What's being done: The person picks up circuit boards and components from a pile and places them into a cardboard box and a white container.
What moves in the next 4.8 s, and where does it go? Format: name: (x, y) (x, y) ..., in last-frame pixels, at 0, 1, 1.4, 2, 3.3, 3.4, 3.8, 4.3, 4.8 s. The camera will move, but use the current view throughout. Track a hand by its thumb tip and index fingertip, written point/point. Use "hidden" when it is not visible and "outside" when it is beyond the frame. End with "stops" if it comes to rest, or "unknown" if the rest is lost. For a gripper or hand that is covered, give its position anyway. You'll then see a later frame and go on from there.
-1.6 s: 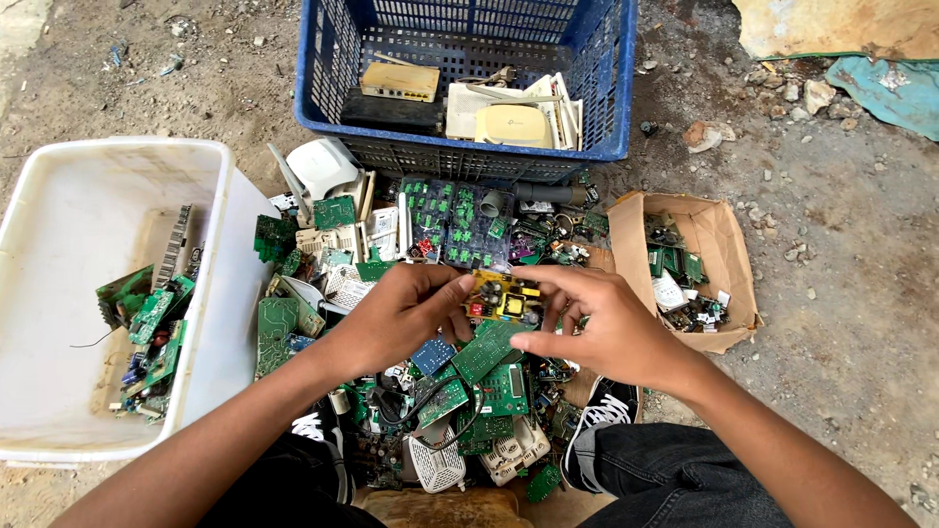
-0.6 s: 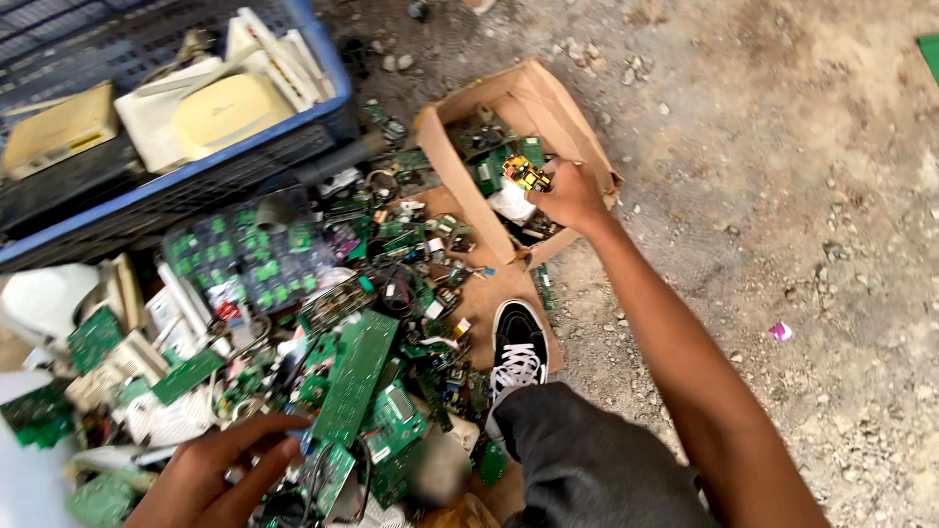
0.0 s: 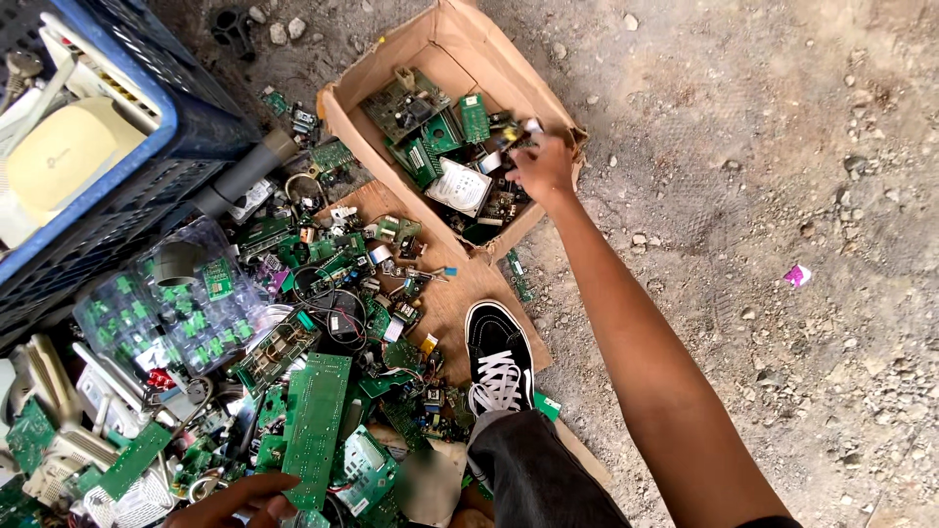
left hand: (286, 498)/(304, 483) outside outside (218, 455)/(225, 425) outside outside outside outside outside
right hand: (513, 157)/(521, 141) outside outside outside/(243, 493) outside outside outside outside outside

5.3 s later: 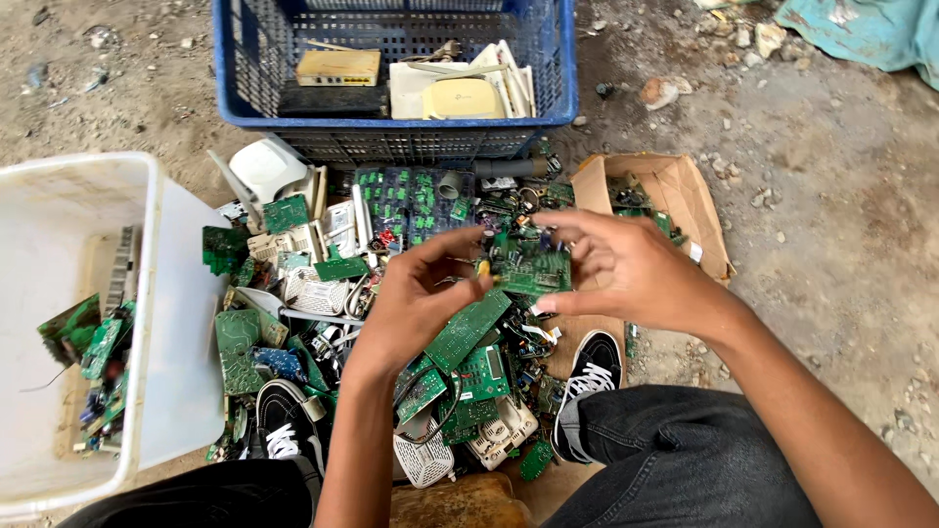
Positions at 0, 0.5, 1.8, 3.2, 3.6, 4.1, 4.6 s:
square green circuit board with capacitors: (528, 265) (589, 252) (684, 272) hidden hidden hidden hidden
small metal connector piece: hidden hidden hidden hidden hidden (391, 300) (386, 277)
left hand: (490, 283)/(487, 240) (543, 284)/(536, 234) (648, 279)/(666, 274) (436, 332)/(431, 325) (442, 338)/(432, 333) (448, 343)/(440, 341) (443, 334)/(441, 337)
right hand: (550, 302)/(537, 224) (627, 293)/(622, 199) (612, 370)/(605, 341) (488, 310)/(488, 302) (422, 302)/(415, 290) (393, 315)/(391, 299) (385, 285)/(388, 271)

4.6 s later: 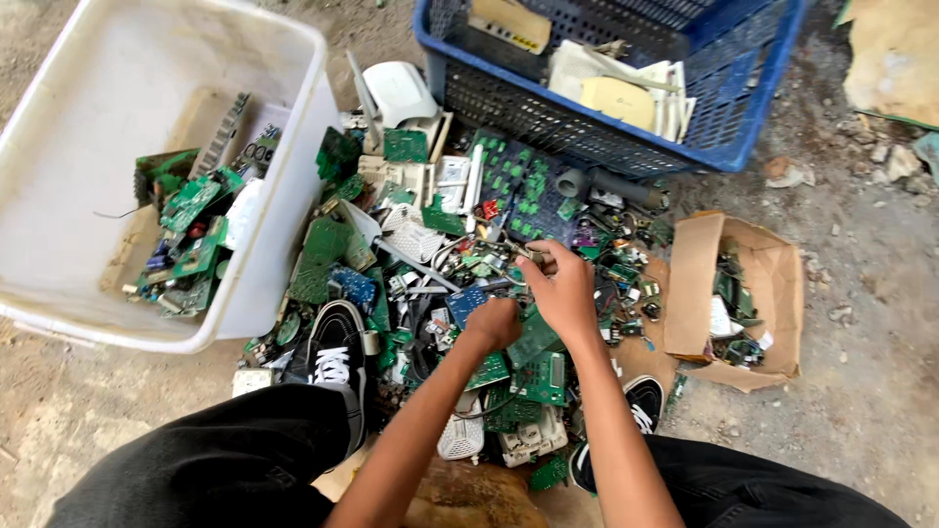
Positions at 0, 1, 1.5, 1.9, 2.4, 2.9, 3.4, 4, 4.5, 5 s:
small metal connector piece: (527, 254) (656, 251) (630, 235) (630, 245) (621, 239) (663, 209) (732, 297) hidden hidden hidden
left hand: (518, 322)/(512, 324) (671, 277)/(673, 246) (642, 246)/(653, 231) (637, 252)/(659, 216) (632, 230)/(613, 211) (694, 255)/(685, 209) (698, 368)/(704, 362) (635, 346)/(639, 342) (536, 292)/(539, 281) (491, 294)/(495, 286)
right hand: (525, 262)/(528, 249) (667, 246)/(657, 240) (642, 270)/(633, 234) (634, 279)/(640, 222) (619, 265)/(614, 249) (664, 232)/(655, 225) (735, 305)/(729, 299) (729, 296)/(722, 288) (580, 272)/(572, 271) (530, 308)/(517, 314)

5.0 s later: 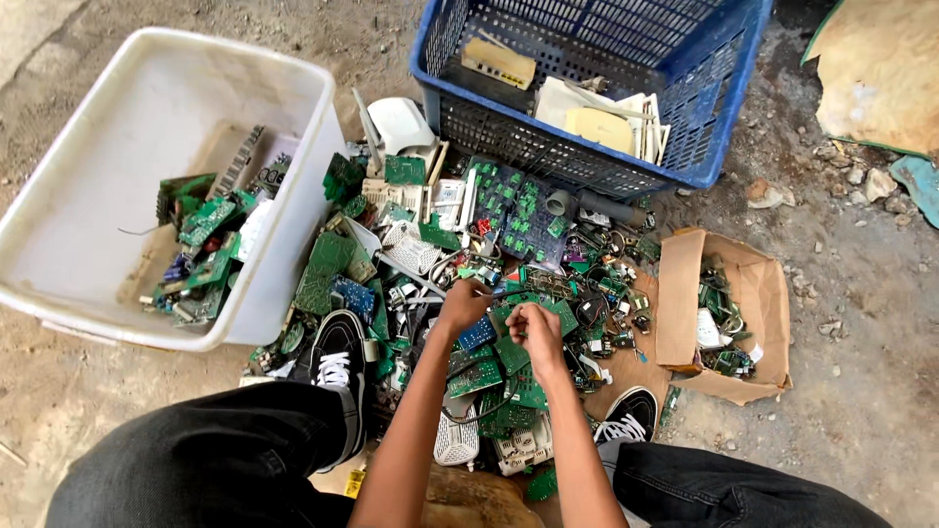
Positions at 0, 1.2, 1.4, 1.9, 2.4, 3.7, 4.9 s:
clear plastic tray with green parts: (538, 220) (548, 211) (549, 213) (546, 221) (531, 264) (543, 270) (530, 277)
left hand: (487, 300)/(491, 294) (528, 239)/(505, 235) (519, 240)/(508, 240) (520, 251)/(505, 241) (497, 294)/(488, 277) (509, 282)/(501, 285) (500, 295)/(485, 288)
right hand: (521, 310)/(510, 316) (562, 257)/(574, 250) (559, 255)/(570, 251) (558, 256)/(561, 256) (543, 294)/(547, 295) (553, 316)/(559, 307) (546, 321)/(555, 313)

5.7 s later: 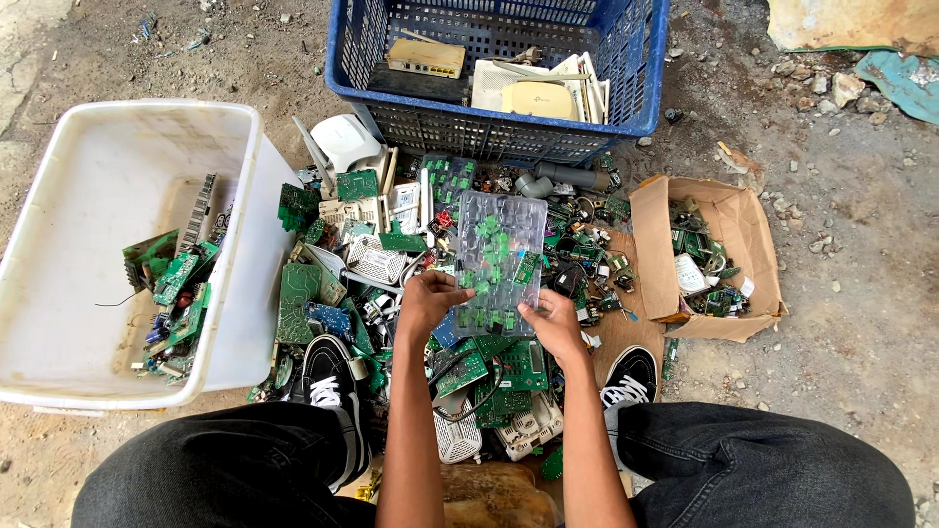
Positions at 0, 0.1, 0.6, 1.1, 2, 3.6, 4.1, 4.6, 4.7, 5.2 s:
clear plastic tray with green parts: (499, 264) (498, 265) (495, 263) (498, 263) (501, 261) hidden hidden hidden hidden (762, 229)
long green circuit board with LCD: (496, 345) (496, 345) (496, 345) (496, 345) (496, 345) (496, 345) (496, 345) (496, 345) (496, 345) (513, 318)
left hand: (474, 294)/(458, 286) (473, 294)/(457, 286) (469, 294)/(454, 285) (475, 297)/(458, 285) (474, 298)/(458, 281) (557, 306)/(550, 304) (557, 307)/(549, 305) (546, 309)/(540, 307) (539, 315)/(536, 313) (485, 299)/(482, 297)

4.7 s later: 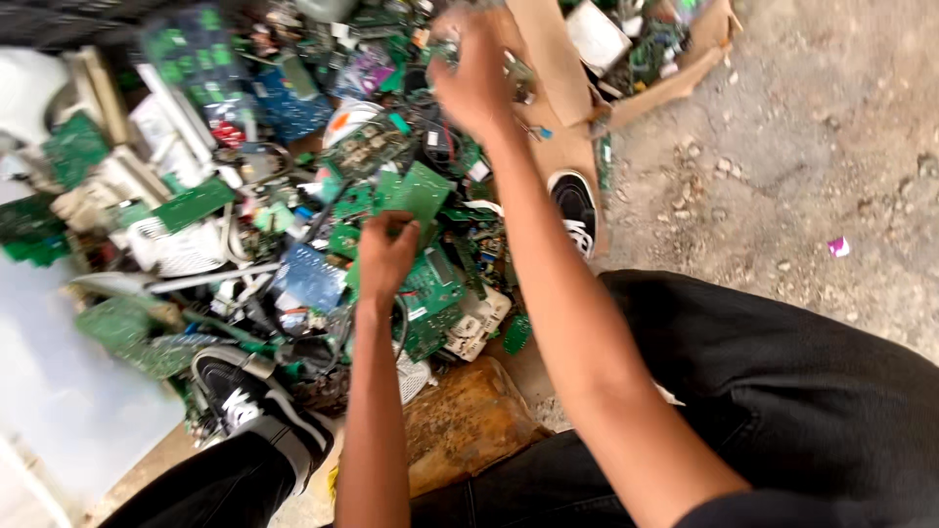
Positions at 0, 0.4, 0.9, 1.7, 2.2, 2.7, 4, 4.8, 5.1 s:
long green circuit board with LCD: (412, 205) (407, 211) (404, 199) (212, 116) (183, 122) (250, 105) (321, 51) outside outside
left hand: (418, 223)/(416, 215) (339, 238)/(340, 231) (341, 248)/(344, 238) (4, 405)/outside (1, 424)/outside (98, 353)/outside (54, 96)/(98, 145) outside outside
right hand: (437, 57)/(437, 33) (425, 215)/(423, 179) (414, 209)/(430, 163) (322, 120)/(310, 42) (295, 142)/(285, 49) (334, 130)/(326, 39) (423, 37)/(410, 26) outside outside

